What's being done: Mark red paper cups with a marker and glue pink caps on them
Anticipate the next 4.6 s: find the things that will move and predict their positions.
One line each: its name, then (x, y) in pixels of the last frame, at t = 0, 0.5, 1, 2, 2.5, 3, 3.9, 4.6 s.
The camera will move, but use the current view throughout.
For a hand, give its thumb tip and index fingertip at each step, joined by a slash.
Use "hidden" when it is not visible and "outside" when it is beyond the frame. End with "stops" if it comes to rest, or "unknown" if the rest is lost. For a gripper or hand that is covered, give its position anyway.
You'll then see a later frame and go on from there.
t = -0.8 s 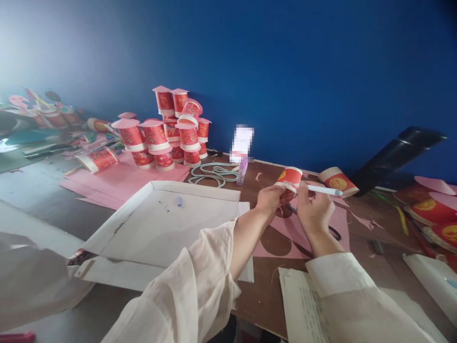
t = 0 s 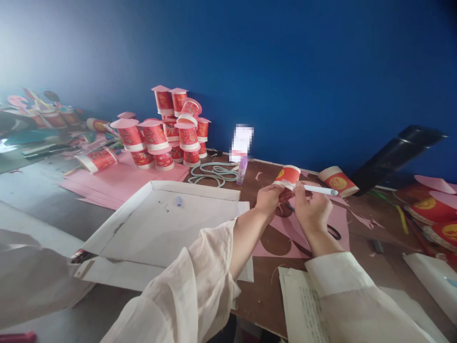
white marker pen: (315, 189) (313, 188) (313, 188) (315, 187) (314, 187) (314, 186) (320, 188) (323, 195)
right hand: (299, 183)/(298, 184) (297, 183)/(296, 183) (298, 182)/(296, 183) (299, 183)/(298, 183) (297, 183)/(296, 182) (296, 183)/(295, 182) (302, 183)/(300, 183) (313, 177)/(303, 184)

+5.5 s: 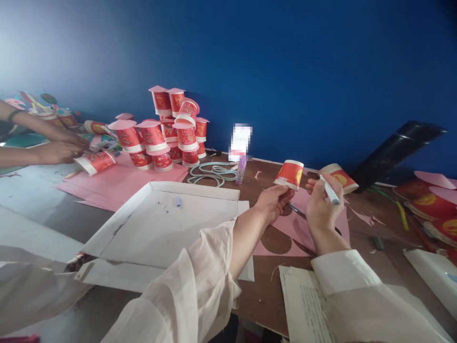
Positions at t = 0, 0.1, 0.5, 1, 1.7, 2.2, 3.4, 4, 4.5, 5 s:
white marker pen: (328, 189) (323, 188) (316, 187) (311, 186) (313, 184) stops
right hand: (321, 178)/(321, 173) (310, 178)/(306, 174) (298, 181)/(297, 179) (297, 182)/(295, 180) (297, 181)/(295, 183) (296, 181)/(294, 191) (298, 181)/(295, 187) (297, 182)/(295, 186) stops

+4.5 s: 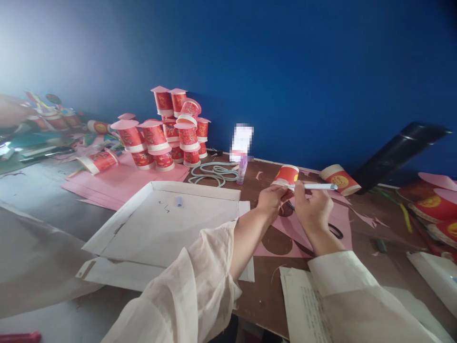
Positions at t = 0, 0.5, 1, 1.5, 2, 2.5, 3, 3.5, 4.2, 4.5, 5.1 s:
white marker pen: (314, 186) (316, 185) (317, 185) (319, 184) (319, 184) (315, 185) (324, 186) (322, 187) stops
right hand: (298, 183)/(296, 184) (299, 183)/(297, 183) (300, 180)/(298, 180) (300, 180)/(299, 180) (300, 181)/(299, 182) (299, 182)/(297, 181) (306, 181)/(303, 178) (304, 181)/(301, 180) stops

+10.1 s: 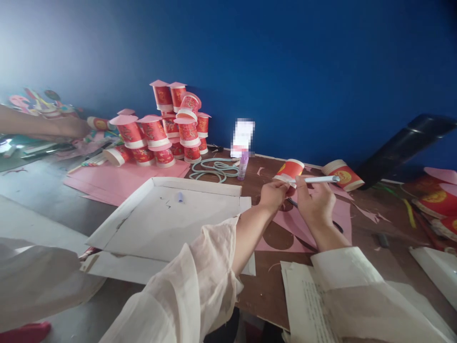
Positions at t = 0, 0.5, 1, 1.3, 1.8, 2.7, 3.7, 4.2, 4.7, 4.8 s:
red paper cup with gold emblem: (290, 171) (290, 170) (288, 171) (289, 170) (290, 171) (290, 173) (293, 169) (306, 172) (289, 167) (289, 167)
white marker pen: (316, 179) (322, 181) (317, 180) (316, 180) (328, 181) (321, 179) (323, 187) (328, 190) (322, 184) (320, 185)
left hand: (290, 184)/(293, 187) (287, 182)/(291, 184) (287, 182)/(291, 183) (287, 182)/(291, 183) (287, 182)/(291, 183) (289, 183)/(293, 185) (292, 181)/(297, 182) (297, 182)/(301, 181) (287, 178)/(289, 181) (288, 178)/(289, 180)
right hand: (299, 178)/(297, 178) (304, 177)/(301, 176) (300, 178)/(298, 178) (299, 178)/(297, 178) (308, 176)/(304, 175) (303, 177)/(300, 177) (311, 172)/(304, 181) (314, 171)/(306, 178) (309, 176)/(303, 173) (302, 177)/(297, 176)

